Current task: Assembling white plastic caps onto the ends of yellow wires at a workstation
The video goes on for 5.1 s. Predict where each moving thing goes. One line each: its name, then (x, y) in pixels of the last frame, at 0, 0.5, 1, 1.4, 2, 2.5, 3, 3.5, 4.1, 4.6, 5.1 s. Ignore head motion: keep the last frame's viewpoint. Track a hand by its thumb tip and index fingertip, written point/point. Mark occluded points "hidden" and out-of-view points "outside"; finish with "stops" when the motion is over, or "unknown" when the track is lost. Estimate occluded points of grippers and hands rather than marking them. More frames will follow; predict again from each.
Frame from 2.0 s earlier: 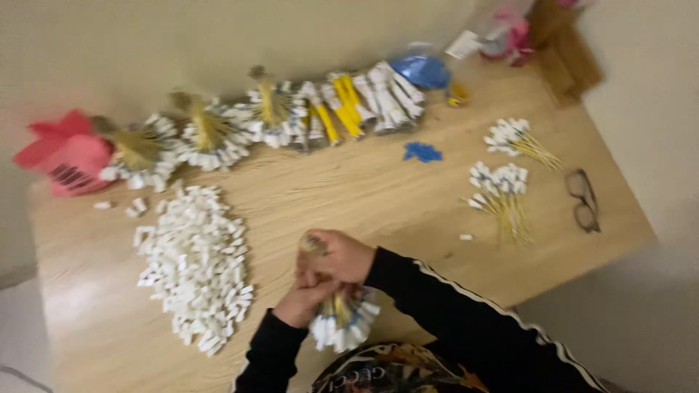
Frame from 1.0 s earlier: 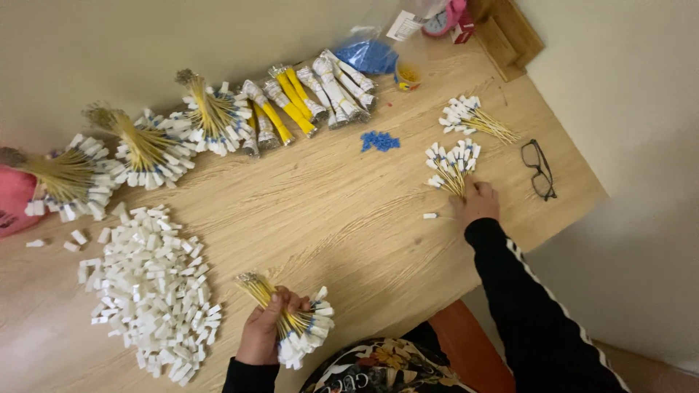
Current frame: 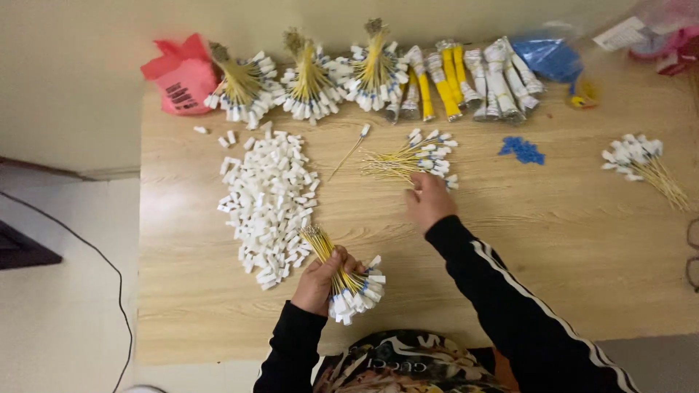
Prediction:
large bundle of white-capped yellow wires: (346, 279) (351, 279) (355, 278) (358, 281) (373, 266) (395, 255) (400, 255) (390, 252) (373, 262) (380, 241) (396, 229)
loose bunch of white-capped yellow wires: (417, 159) (415, 154) (421, 155) (438, 172) (442, 176) (430, 184) (437, 185) (449, 178) (426, 190) (423, 202) (419, 214)
left hand: (338, 249)/(345, 260) (345, 249)/(352, 262) (349, 249)/(354, 262) (350, 254)/(354, 262) (374, 236)/(376, 249) (387, 226)/(401, 226) (396, 222)/(406, 230) (379, 221)/(392, 222) (366, 232)/(376, 236) (389, 225)/(388, 223) (416, 229)/(401, 223)
right hand: (409, 193)/(414, 177) (406, 188)/(416, 179) (418, 177)/(420, 176) (433, 145)/(430, 149) (433, 143)/(424, 145) (439, 155)/(429, 158) (443, 163)/(436, 152) (437, 165)/(425, 166) (428, 173)/(424, 178) (423, 175)/(412, 187) (410, 199)/(403, 174)

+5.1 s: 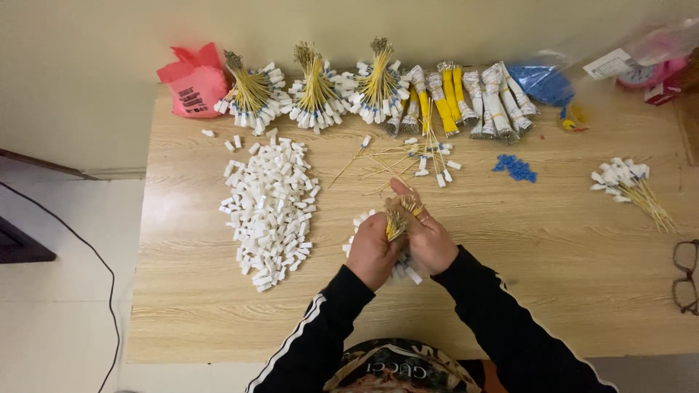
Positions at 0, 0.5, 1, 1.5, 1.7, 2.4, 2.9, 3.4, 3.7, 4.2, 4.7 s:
large bundle of white-capped yellow wires: (389, 235) (337, 263) (336, 264) (345, 269) (345, 269) (349, 269) (354, 269) (365, 269) (368, 272) (378, 227) (372, 247)
loose bunch of white-capped yellow wires: (410, 216) (414, 131) (414, 131) (414, 131) (437, 116) (419, 151) (441, 159) (461, 178) (457, 194) (402, 215) (409, 159)
left hand: (408, 236)/(394, 230) (326, 234)/(337, 254) (325, 239)/(333, 247) (336, 241)/(344, 253) (335, 242)/(344, 256) (340, 241)/(348, 255) (344, 242)/(349, 254) (358, 241)/(363, 257) (362, 244)/(367, 253) (386, 218)/(387, 211) (379, 247)/(380, 239)
right hand: (403, 206)/(397, 183) (350, 181)/(348, 172) (361, 119)/(382, 79) (427, 127)/(431, 137) (450, 108)/(446, 118) (425, 132)/(418, 138) (461, 143)/(444, 149) (469, 171)/(458, 175) (469, 182)/(460, 182) (407, 197)/(396, 197) (373, 236)/(359, 218)

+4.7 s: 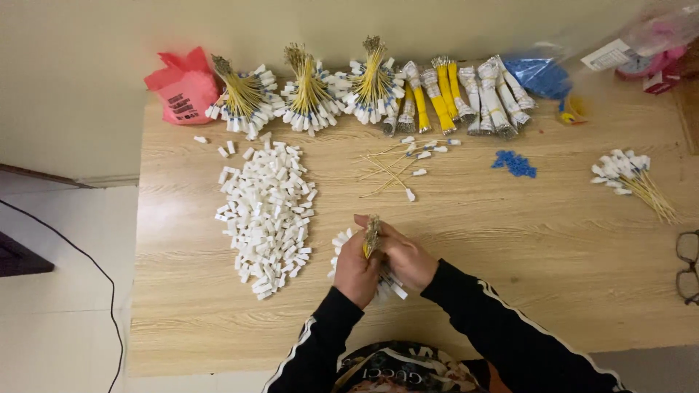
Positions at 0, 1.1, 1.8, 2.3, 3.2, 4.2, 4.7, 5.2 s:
large bundle of white-capped yellow wires: (371, 253) (362, 276) (360, 276) (361, 277) (367, 280) (369, 288) stops
loose bunch of white-capped yellow wires: (406, 162) (411, 162) (403, 170) (407, 168) (408, 182) (414, 189) (411, 184) (413, 174)
left hand: (379, 252)/(380, 243) (355, 252)/(362, 263) (353, 251)/(360, 263) (354, 252)/(358, 263) (361, 254)/(365, 265) (364, 262)/(368, 271) stops
right hand: (373, 242)/(357, 223) (392, 187)/(395, 174) (421, 140)/(410, 142) (399, 166)/(406, 165) (409, 183)/(411, 174) (423, 168)/(416, 170) (410, 173)/(408, 172) (408, 162)/(403, 158)

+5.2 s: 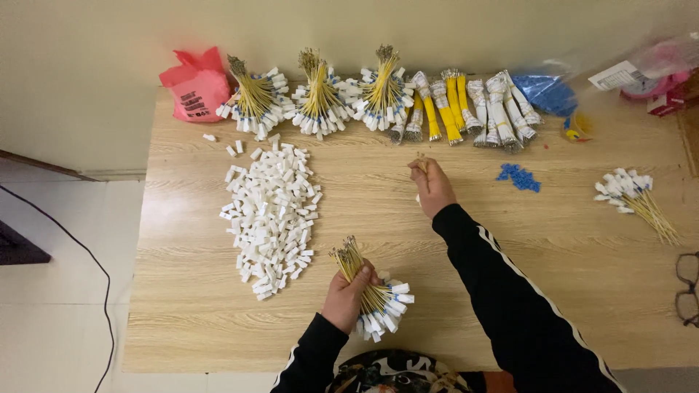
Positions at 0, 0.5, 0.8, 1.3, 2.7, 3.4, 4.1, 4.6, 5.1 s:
large bundle of white-capped yellow wires: (372, 294) (367, 278) (367, 269) (377, 267) (381, 277) (365, 280) (364, 242) (347, 266) (344, 265)
loose bunch of white-capped yellow wires: (421, 181) (426, 186) (423, 198) (410, 211) (402, 224) (424, 194) (384, 218) hidden hidden
left hand: (369, 267)/(373, 281) (363, 255)/(368, 265) (364, 243)/(369, 243) (372, 239)/(379, 235) (379, 246)/(383, 259) (359, 252)/(365, 249) (377, 226)/(374, 219) (345, 248)/(351, 231) (334, 250)/(345, 255)
right hand: (416, 170)/(411, 166) (436, 161)/(427, 164) (445, 166)/(434, 164) (440, 170)/(434, 165) (405, 196)/(393, 194) (430, 181)/(422, 188) (389, 212)/(384, 217) (354, 256)/(355, 264) (654, 226)/(676, 205)

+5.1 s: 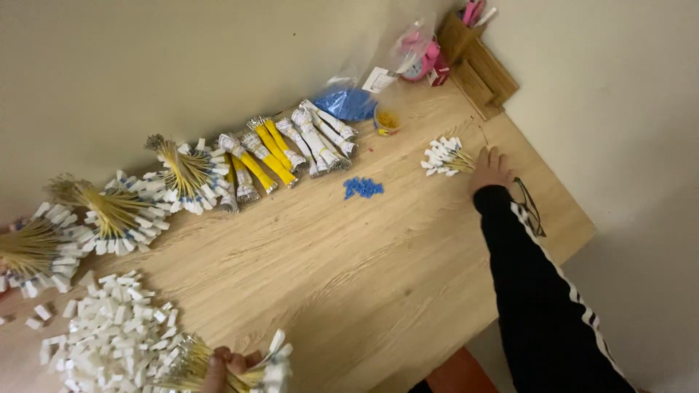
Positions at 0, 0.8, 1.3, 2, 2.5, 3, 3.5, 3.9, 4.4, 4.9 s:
large bundle of white-capped yellow wires: (235, 371) (265, 381) outside (239, 356) outside outside outside outside outside outside
small bunch of white-capped yellow wires: (454, 158) (399, 255) (285, 271) (252, 293) (253, 284) (278, 252) (277, 265) (279, 250) (250, 268) (270, 264)
left hand: (216, 362)/(231, 361) (239, 347)/(254, 357) (206, 385)/(221, 392) (193, 352)/(222, 351) outside (210, 392)/outside (213, 392)/(224, 392) (218, 388)/(227, 385) outside outside
right hand: (476, 175)/(482, 152) (403, 276)/(408, 267) (262, 281)/(268, 264) (237, 349)/(246, 309) (261, 287)/(252, 267) (264, 263)/(268, 252) (270, 258)/(277, 251) (270, 229)/(273, 232) (256, 236)/(253, 253) (271, 235)/(270, 241)

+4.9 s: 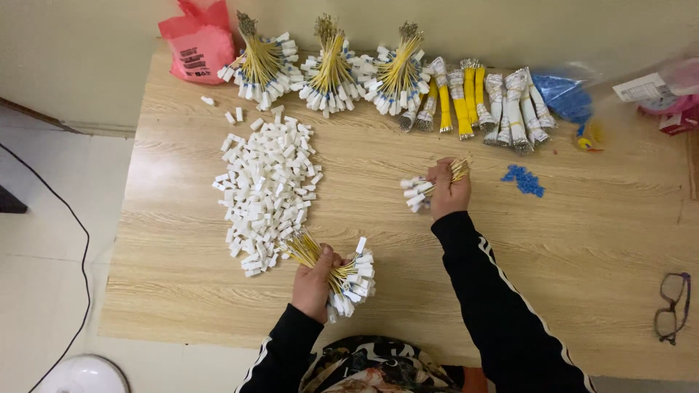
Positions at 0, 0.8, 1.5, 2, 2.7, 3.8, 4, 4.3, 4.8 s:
large bundle of white-capped yellow wires: (339, 274) (364, 279) (386, 241) (388, 250) (389, 248) (383, 241) (386, 241) (376, 243) (383, 237)
small bunch of white-capped yellow wires: (433, 186) (432, 179) (444, 203) (445, 210) (434, 204) (448, 192) (454, 188) (466, 186) (444, 189)
left hand: (328, 247)/(332, 258) (360, 246)/(362, 250) (407, 217)/(400, 220) (403, 216)/(394, 242) (418, 223)/(405, 212) (417, 222)/(406, 210) (420, 222)/(407, 202) (391, 210)/(384, 200) (399, 207)/(395, 211)
right hand: (444, 164)/(437, 169) (440, 155)/(428, 167) (454, 194)/(440, 197) (453, 201)/(437, 201) (449, 185)/(434, 184) (471, 155)/(456, 157) (487, 146)/(473, 151) (501, 144)/(482, 147) (468, 148)/(449, 152)

